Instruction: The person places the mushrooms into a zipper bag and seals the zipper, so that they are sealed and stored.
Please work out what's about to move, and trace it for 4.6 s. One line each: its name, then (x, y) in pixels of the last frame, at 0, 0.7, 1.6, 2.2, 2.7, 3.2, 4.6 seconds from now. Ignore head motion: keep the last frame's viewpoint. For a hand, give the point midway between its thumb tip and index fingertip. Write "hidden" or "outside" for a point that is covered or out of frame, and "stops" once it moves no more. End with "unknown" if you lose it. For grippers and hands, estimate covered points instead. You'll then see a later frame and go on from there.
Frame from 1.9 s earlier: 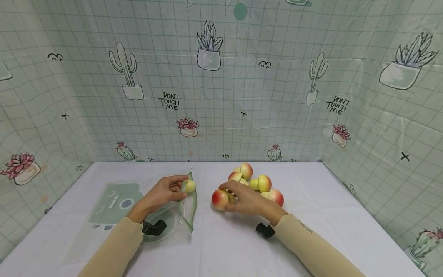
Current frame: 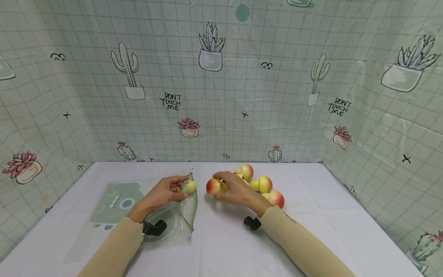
yellow and red toy mushroom: (215, 187) (212, 184) (203, 187) (198, 187) (195, 188) (193, 189) (189, 189)
right hand: (216, 185) (212, 181) (203, 185) (197, 184) (196, 188) stops

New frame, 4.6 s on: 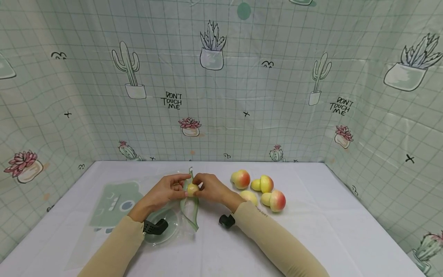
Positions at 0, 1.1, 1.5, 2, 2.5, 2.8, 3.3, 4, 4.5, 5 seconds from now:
yellow and red toy mushroom: (190, 189) (162, 183) stops
yellow and red toy mushroom: (249, 199) (249, 199) (249, 199) (249, 199) (249, 199) (249, 199) (250, 200) (246, 202) (239, 201) (239, 200)
right hand: (196, 189) (199, 188) (206, 186) (219, 187) (232, 189) (240, 190) (245, 194) (241, 199) (237, 197) (238, 197)

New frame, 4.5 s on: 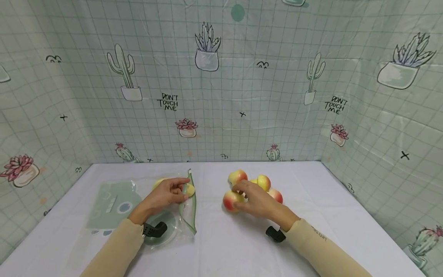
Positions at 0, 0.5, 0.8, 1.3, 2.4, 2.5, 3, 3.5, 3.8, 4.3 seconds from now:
yellow and red toy mushroom: (233, 202) (232, 200) (231, 200) (226, 199) (207, 192) (205, 191) (202, 189) (197, 187) stops
right hand: (235, 197) (235, 196) (233, 197) (227, 197) (208, 190) (207, 189) (204, 186) (199, 185) stops

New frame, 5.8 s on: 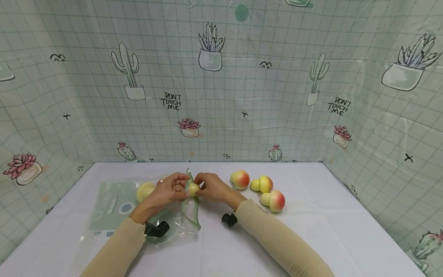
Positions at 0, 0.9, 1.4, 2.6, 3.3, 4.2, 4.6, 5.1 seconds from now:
yellow and red toy mushroom: (188, 188) (160, 183) stops
right hand: (197, 189) (197, 190) (205, 186) (243, 190) (262, 192) (272, 198) stops

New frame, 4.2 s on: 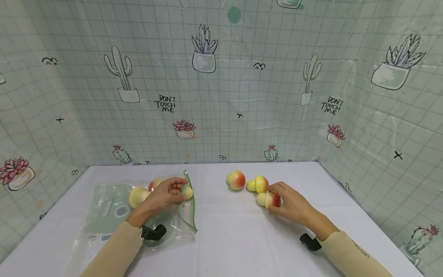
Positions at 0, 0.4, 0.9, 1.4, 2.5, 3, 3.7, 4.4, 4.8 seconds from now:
cream and red toy mushroom: (269, 199) (269, 199) (267, 199) (262, 200) (226, 201) (210, 201) (197, 201) (194, 198) (191, 200)
right hand: (268, 198) (268, 198) (268, 197) (263, 197) (228, 198) (213, 198) (200, 199) (196, 197) (192, 198)

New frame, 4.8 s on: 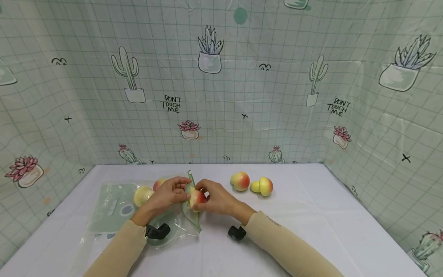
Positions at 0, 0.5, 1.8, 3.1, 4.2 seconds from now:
cream and red toy mushroom: (196, 200) (191, 204) (185, 207) stops
right hand: (197, 198) (197, 202) (194, 204) (236, 187) (260, 177)

